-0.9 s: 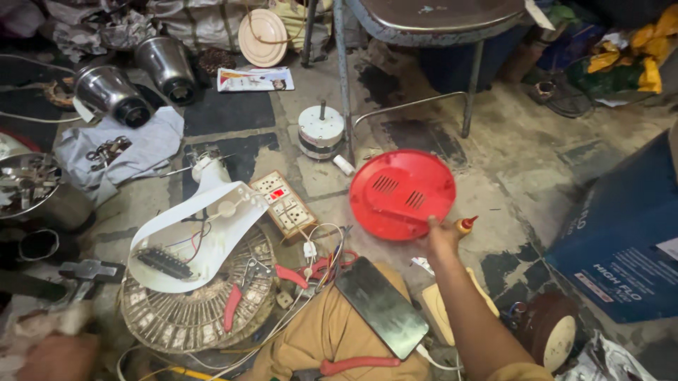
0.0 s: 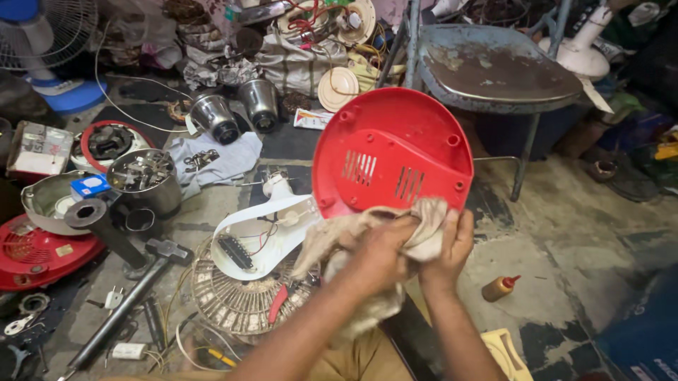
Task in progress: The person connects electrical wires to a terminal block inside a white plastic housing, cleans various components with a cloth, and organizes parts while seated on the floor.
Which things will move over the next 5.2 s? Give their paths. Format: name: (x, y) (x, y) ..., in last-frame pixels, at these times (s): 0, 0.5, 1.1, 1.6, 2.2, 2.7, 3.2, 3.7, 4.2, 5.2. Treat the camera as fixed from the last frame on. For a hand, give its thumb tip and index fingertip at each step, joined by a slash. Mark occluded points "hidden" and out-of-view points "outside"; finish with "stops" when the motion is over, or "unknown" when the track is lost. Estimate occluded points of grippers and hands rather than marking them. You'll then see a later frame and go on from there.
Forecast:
red plastic fan base: (392, 159) (387, 178) (390, 193) (407, 191) (428, 184) (462, 147) (421, 139) (393, 151) (402, 132) (377, 156)
dirty beige cloth: (366, 254) (354, 211) (337, 208) (365, 212) (362, 204) (372, 222) (384, 267) (379, 273) (375, 261) (412, 222)
left hand: (408, 254)/(425, 230) (373, 195)/(369, 150) (404, 143)/(402, 126) (408, 148)/(420, 140) (377, 182)/(368, 157) (425, 211)/(422, 197) (366, 160)/(368, 155) (334, 178)/(342, 172) (334, 158)/(297, 138) (364, 171)/(367, 173)
right hand: (453, 211)/(439, 212) (455, 206)/(442, 210) (454, 207)/(444, 211) (470, 210)/(462, 212) (490, 217)/(481, 215) (519, 201)/(507, 205) (498, 198)/(473, 171) (428, 196)/(410, 183) (445, 175)/(448, 154) (400, 189)/(394, 178)

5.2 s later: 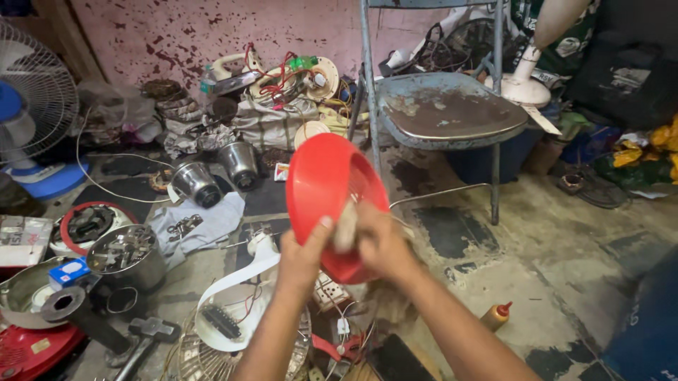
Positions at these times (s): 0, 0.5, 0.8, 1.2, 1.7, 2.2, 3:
red plastic fan base: (337, 206) (335, 214) (327, 218) (327, 215) (323, 197) (360, 236) (317, 174)
dirty beige cloth: (379, 265) (395, 223) (367, 247) (384, 239) (415, 231) (396, 191) (412, 284)
left hand: (326, 223)/(331, 223) (318, 232)/(324, 230) (320, 233)/(325, 230) (305, 236)/(314, 234) (285, 225)/(297, 213) (336, 246)/(342, 238) (261, 199)/(284, 186)
right hand: (364, 234)/(355, 225) (382, 199)/(366, 183) (356, 251)/(344, 235) (370, 214)/(370, 199) (425, 221)/(423, 216) (381, 156)/(378, 154) (362, 300)/(338, 295)

